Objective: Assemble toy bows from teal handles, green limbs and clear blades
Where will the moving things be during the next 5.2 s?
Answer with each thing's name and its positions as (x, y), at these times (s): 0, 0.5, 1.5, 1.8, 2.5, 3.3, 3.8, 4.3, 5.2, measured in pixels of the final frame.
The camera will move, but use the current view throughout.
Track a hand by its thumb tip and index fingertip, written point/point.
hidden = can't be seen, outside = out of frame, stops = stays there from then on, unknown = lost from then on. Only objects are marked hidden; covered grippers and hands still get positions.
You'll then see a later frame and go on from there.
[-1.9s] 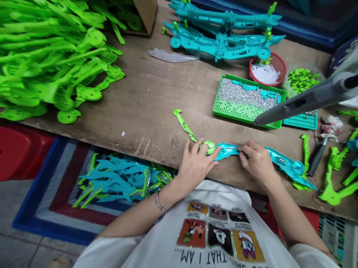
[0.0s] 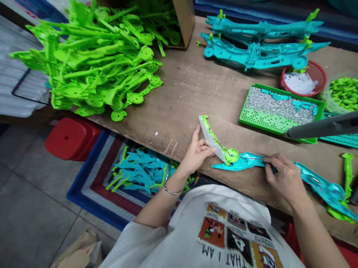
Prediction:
green limb cover half: hidden hidden hidden hidden (158, 34) (200, 135) (210, 137) (212, 139) (213, 140)
left hand: (218, 150)/(200, 126) (218, 151)/(200, 127) (178, 73)/(180, 65) (172, 53)/(168, 50) (176, 60)/(174, 54) (168, 108)/(169, 103) (196, 112)/(200, 108) (203, 117)/(203, 110) (204, 118)/(204, 114)
right hand: (267, 164)/(262, 162) (267, 164)/(262, 162) (266, 164)/(262, 162) (266, 164)/(263, 162) (266, 164)/(263, 162) (249, 161)/(248, 143) (213, 150)/(212, 142) (216, 150)/(214, 144) (209, 138)/(208, 128)

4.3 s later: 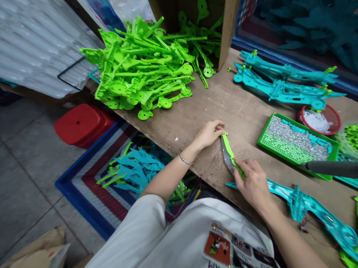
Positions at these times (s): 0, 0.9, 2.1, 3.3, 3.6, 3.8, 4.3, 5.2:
clear plastic blade: (227, 159) (229, 163) (233, 158) (239, 158) (240, 155) stops
green limb cover half: (231, 155) (231, 156) (237, 158) (242, 158) (243, 154) stops
grey electric screwdriver: (337, 168) (337, 168) (337, 168) (337, 168) (337, 168) (337, 168) outside (339, 138)
left hand: (225, 132)/(226, 126) (226, 134)/(226, 130) (245, 165)/(238, 161) (253, 170)/(243, 161) (252, 157)/(241, 153) (252, 156)/(241, 152) stops
right hand: (235, 168)/(233, 160) (227, 154)/(227, 143) (238, 156)/(231, 153) (258, 179)/(248, 172) (267, 169)/(266, 167) (325, 179)/(353, 189) (319, 151)/(333, 141) (299, 130)/(303, 130)

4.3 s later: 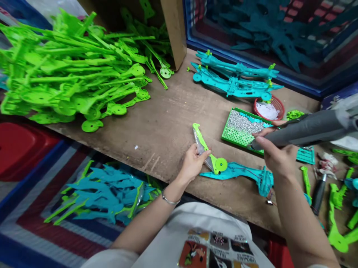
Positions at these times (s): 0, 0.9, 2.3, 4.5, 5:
grey electric screwdriver: (308, 130) (272, 123) (272, 128) hidden (258, 116)
left hand: (212, 151)/(206, 148) (212, 151)/(206, 148) (215, 156)/(205, 149) (214, 156)/(203, 145) (202, 140)/(196, 133)
right hand: (258, 137)/(268, 127) (246, 121)/(251, 121) (243, 122)/(245, 121) unknown

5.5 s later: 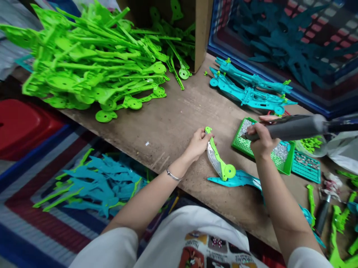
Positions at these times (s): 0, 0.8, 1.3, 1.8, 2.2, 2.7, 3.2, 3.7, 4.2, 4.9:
teal bow handle with wires: (260, 185) (260, 185) (260, 185) (276, 197) (245, 182) (266, 192) (252, 185) (249, 181) (249, 181) (243, 178)
clear plastic blade: (214, 159) (214, 162) (209, 158) (209, 150) (182, 142) (242, 174) (217, 162) (215, 161) (216, 160) (213, 151)
green limb cover half: (218, 156) (218, 157) (214, 155) (213, 148) (186, 141) (243, 172) (220, 161) (218, 160) (218, 159) (216, 150)
grey electric screwdriver: (290, 128) (222, 109) (297, 132) (312, 167) (313, 153) stops
green limb base half: (312, 203) (312, 203) (312, 203) (312, 203) (312, 203) (312, 203) (306, 206) (303, 205) (303, 209) (300, 212)
left hand: (214, 135)/(210, 132) (215, 133)/(211, 132) (213, 134)/(208, 129) (239, 184)/(245, 168) (216, 177)/(224, 160) (295, 243)/(320, 238) (267, 231)/(274, 235) (254, 208)/(257, 210) (255, 207)/(257, 210) (249, 203)/(252, 206)
right hand: (256, 123)/(259, 123) (200, 116)/(206, 116) (253, 136)/(251, 131) (275, 168)/(288, 152) (317, 224)/(309, 210) outside/(315, 258) (308, 237)/(306, 227) (289, 218)/(286, 211) (285, 215)/(282, 204) (282, 222)/(279, 207)

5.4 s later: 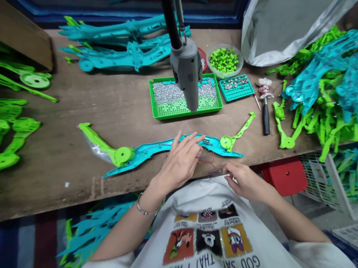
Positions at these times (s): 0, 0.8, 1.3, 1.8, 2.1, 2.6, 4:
teal bow handle with wires: (175, 145) (181, 145) (168, 145) (164, 143) stops
clear plastic blade: (98, 151) (92, 149) (81, 140) (81, 133) stops
green limb cover half: (104, 146) (99, 144) (90, 137) (88, 129) stops
green limb base half: (238, 136) (238, 136) (228, 141) stops
left hand: (196, 156)/(203, 156) (243, 169)/(247, 157) (229, 161)/(225, 144) (227, 170)/(222, 146) (226, 170)/(222, 146) (225, 170)/(225, 149) (226, 170)/(222, 147)
right hand: (225, 176)/(223, 175) (241, 123)/(242, 126) (232, 131)/(233, 129) (227, 142)/(225, 138) (228, 143)/(225, 139) stops

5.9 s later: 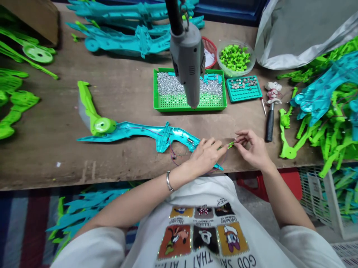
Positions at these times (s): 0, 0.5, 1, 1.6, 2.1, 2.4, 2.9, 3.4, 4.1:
left hand: (220, 152)/(227, 146) (222, 153)/(224, 151) (223, 156)/(226, 153) (226, 154)/(228, 153) (226, 155)/(229, 153) (225, 155)/(228, 154) (226, 154)/(228, 153) (225, 153)/(226, 152) (226, 167)/(220, 164)
right hand: (236, 144)/(235, 134) (237, 144)/(233, 136) (243, 142)/(241, 140) (245, 142)/(242, 138) (246, 140)/(244, 135) (245, 139)/(244, 136) (245, 142)/(242, 140) (246, 143)/(244, 136) (228, 144)/(224, 145)

